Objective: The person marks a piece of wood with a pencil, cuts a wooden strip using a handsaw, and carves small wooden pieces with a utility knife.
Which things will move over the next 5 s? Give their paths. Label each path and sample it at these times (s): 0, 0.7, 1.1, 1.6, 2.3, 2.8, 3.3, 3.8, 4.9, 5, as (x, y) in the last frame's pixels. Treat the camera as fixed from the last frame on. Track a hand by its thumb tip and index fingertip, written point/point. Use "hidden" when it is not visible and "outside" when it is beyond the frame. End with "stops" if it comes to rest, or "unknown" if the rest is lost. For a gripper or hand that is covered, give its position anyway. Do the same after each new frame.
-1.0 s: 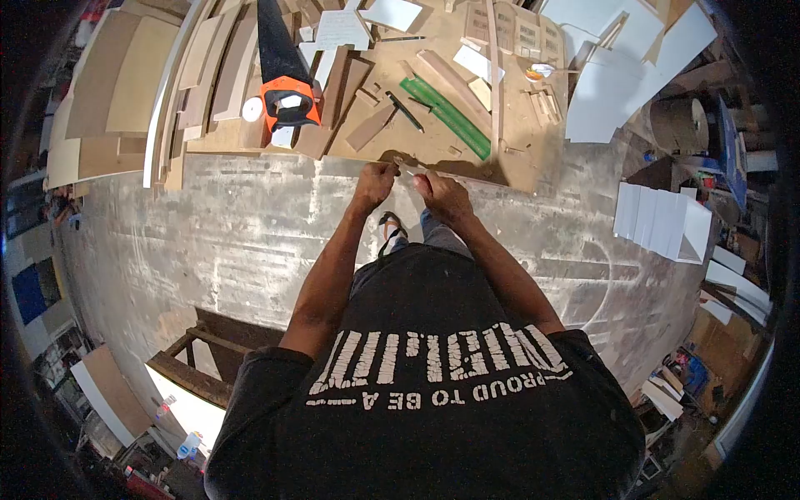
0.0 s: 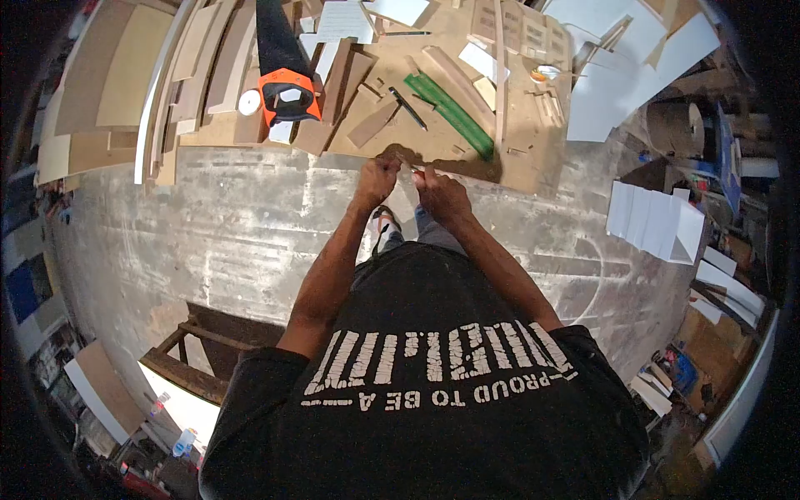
red utility knife: (416, 171) (421, 175) (419, 174) (442, 164) (414, 178) (411, 178) (431, 166) (413, 170) (443, 153) (445, 154)
small wooden piece: (396, 159) (401, 161) (400, 160) (393, 162) (390, 160) (390, 164) (390, 158) (388, 157) (379, 157) (380, 153)
left hand: (398, 162)/(395, 167) (396, 161)/(401, 159) (397, 160)/(403, 156) (395, 165)/(392, 166) (389, 166)/(384, 165) (390, 166)/(389, 163) (389, 165)/(392, 158) (388, 167)/(390, 160) (382, 168)/(375, 143) (385, 167)/(376, 138)
right hand: (418, 177)/(430, 176) (422, 181)/(431, 182) (418, 178)/(428, 181) (438, 176)/(440, 176) (415, 183)/(424, 181) (411, 181)/(423, 181) (422, 170)/(432, 170) (416, 177)/(427, 176) (439, 164)/(443, 155) (440, 164)/(445, 152)

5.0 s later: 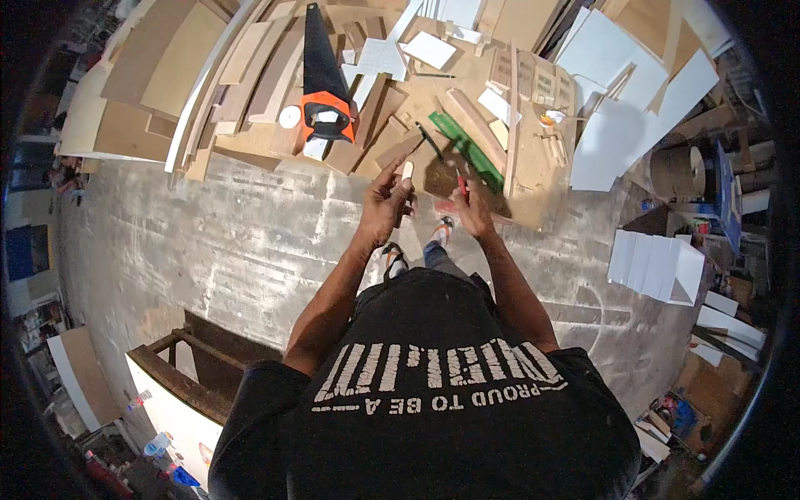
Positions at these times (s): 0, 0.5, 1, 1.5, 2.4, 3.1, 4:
red utility knife: (461, 184) (464, 173) (441, 200) stops
small wooden piece: (408, 171) (429, 167) (413, 187) stops
left hand: (411, 183)/(405, 159) (434, 178)/(434, 168) (414, 191)/(409, 197) (411, 190)/(411, 190) stops
right hand: (456, 192)/(461, 182) (466, 182)/(462, 179) (441, 203)/(449, 202) stops

